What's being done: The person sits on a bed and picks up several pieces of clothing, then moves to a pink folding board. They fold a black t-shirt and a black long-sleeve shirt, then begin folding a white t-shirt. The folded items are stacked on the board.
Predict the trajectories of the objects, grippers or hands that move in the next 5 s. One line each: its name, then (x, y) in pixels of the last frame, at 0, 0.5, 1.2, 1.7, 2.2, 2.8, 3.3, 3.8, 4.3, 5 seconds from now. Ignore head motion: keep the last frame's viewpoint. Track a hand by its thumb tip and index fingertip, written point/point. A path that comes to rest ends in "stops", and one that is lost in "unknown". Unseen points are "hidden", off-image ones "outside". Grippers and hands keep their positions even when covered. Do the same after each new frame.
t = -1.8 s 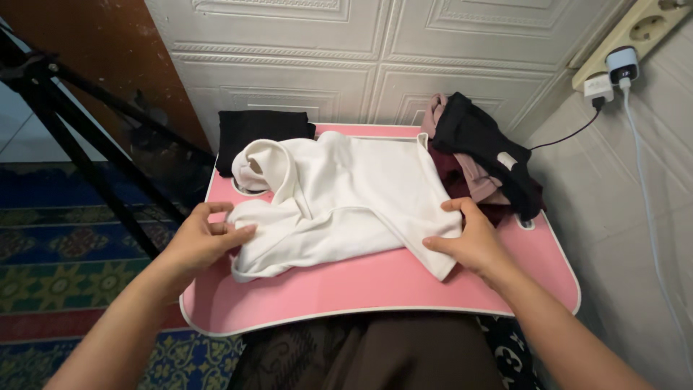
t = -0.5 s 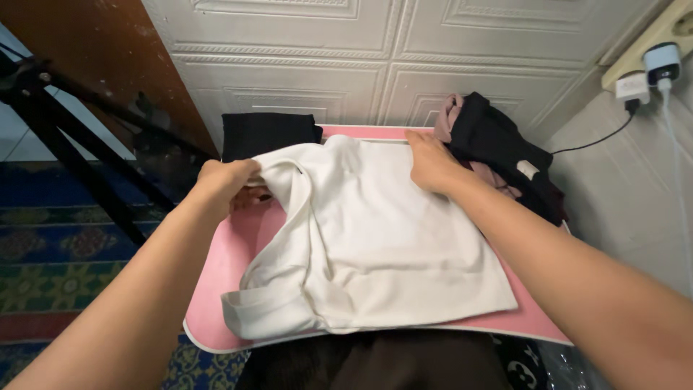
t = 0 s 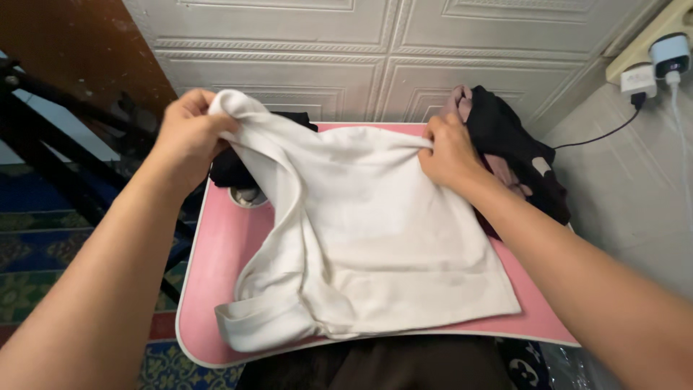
white t-shirt: (363, 233) (357, 221) (348, 232) (371, 261) (345, 259) (333, 254) (331, 245) (313, 253) (319, 223) (317, 222)
pile of black, pink and maroon clothes: (507, 157) (507, 157) (507, 157) (507, 157) (507, 157) (507, 157) (507, 157) (474, 176) (493, 140) (481, 159)
left hand: (235, 124)/(230, 107) (234, 124)/(217, 104) (263, 253)/(232, 251) (256, 283)/(253, 275) (207, 270)/(226, 298) (207, 271)/(205, 260) (188, 273)/(189, 238) (304, 257)/(304, 220) (378, 309)/(391, 260) (393, 306)/(391, 296)
right hand: (428, 145)/(429, 138) (422, 153)/(419, 141) (342, 210)/(345, 205) (286, 380)/(286, 359) (297, 337)/(293, 336) (432, 190)/(435, 166) (445, 179)/(449, 152) (448, 225)/(491, 165) (492, 187)/(508, 125) (402, 155)/(397, 142)

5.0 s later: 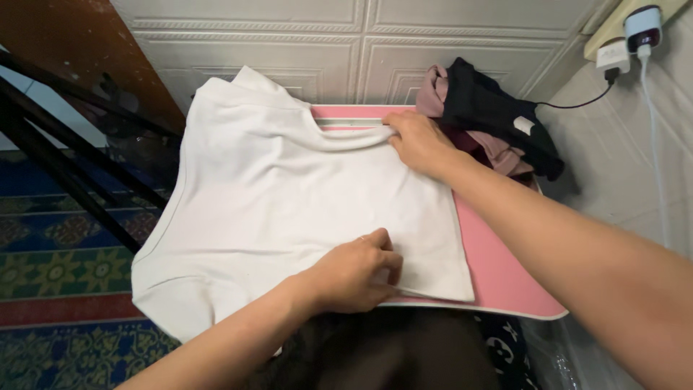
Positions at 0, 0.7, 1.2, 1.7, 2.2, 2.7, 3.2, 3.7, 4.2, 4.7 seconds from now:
white t-shirt: (309, 211) (310, 217) (311, 220) (324, 230) (333, 252) (330, 259) (323, 260) (320, 252) (335, 261) (330, 242)
left hand: (390, 295)/(388, 285) (301, 224)/(301, 208) (230, 243)/(205, 214) (218, 222)/(193, 195) (244, 166)/(244, 161) (244, 163)/(248, 169) (202, 136)/(248, 170) (237, 163)/(242, 164) (237, 162)/(233, 166) (219, 185)/(216, 180)
right hand: (395, 138)/(390, 125) (399, 181)/(394, 153) (431, 203)/(431, 181) (419, 185)/(417, 171) (337, 121)/(339, 128) (315, 125)/(309, 133) (308, 142)/(305, 131) (354, 162)/(342, 148) (421, 163)/(416, 159) (433, 181)/(427, 171)

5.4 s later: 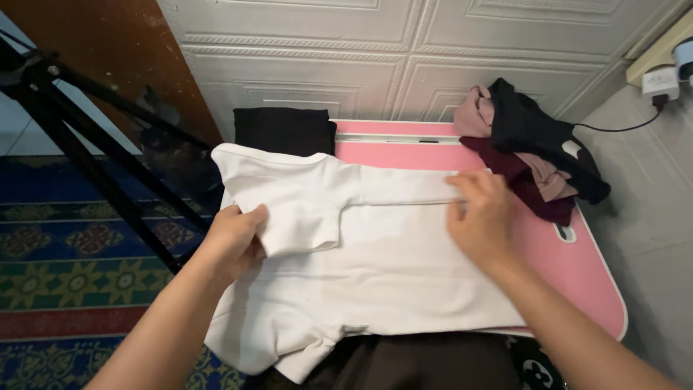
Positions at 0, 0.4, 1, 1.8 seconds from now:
left hand: (265, 203)/(271, 210) (276, 209)/(274, 211) (265, 192)/(213, 170) (243, 191)/(211, 185)
right hand: (457, 200)/(449, 182) (339, 241)/(332, 229) (344, 228)/(345, 193) (418, 215)/(432, 177)

